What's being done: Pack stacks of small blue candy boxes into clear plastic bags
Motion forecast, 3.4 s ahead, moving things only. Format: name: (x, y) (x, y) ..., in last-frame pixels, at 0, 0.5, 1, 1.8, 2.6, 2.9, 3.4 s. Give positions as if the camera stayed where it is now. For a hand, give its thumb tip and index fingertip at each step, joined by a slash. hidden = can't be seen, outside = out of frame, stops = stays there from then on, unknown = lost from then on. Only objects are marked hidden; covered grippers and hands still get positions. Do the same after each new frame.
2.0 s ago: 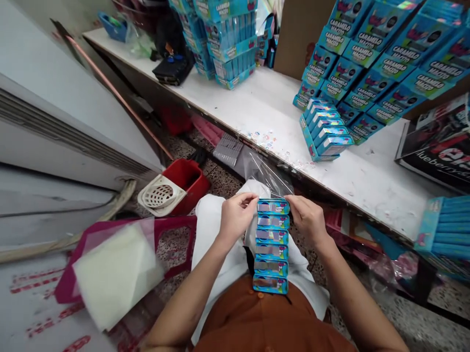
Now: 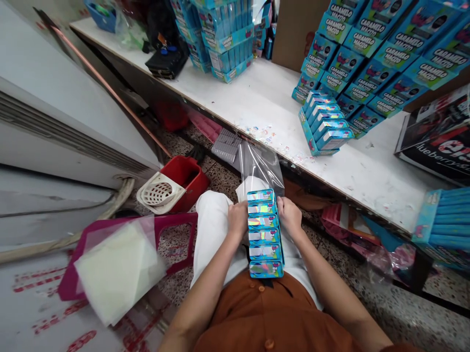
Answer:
stack of small blue candy boxes: (264, 234) (267, 238) (271, 232) (266, 232) (270, 241) (278, 240) (281, 257)
clear plastic bag: (261, 180) (263, 188) (266, 190) (262, 200) (272, 229) (278, 233) (279, 252)
left hand: (249, 206)/(251, 211) (253, 220)/(254, 225) (255, 209)/(253, 214) (249, 233)/(248, 239) (249, 275)/(246, 284) (257, 267)/(252, 272) (260, 305)/(255, 311)
right hand: (279, 198)/(279, 207) (283, 209)/(283, 220) (288, 206)/(288, 213) (286, 231)/(288, 240) (295, 270)/(298, 278) (297, 268)/(302, 276) (304, 297)/(310, 305)

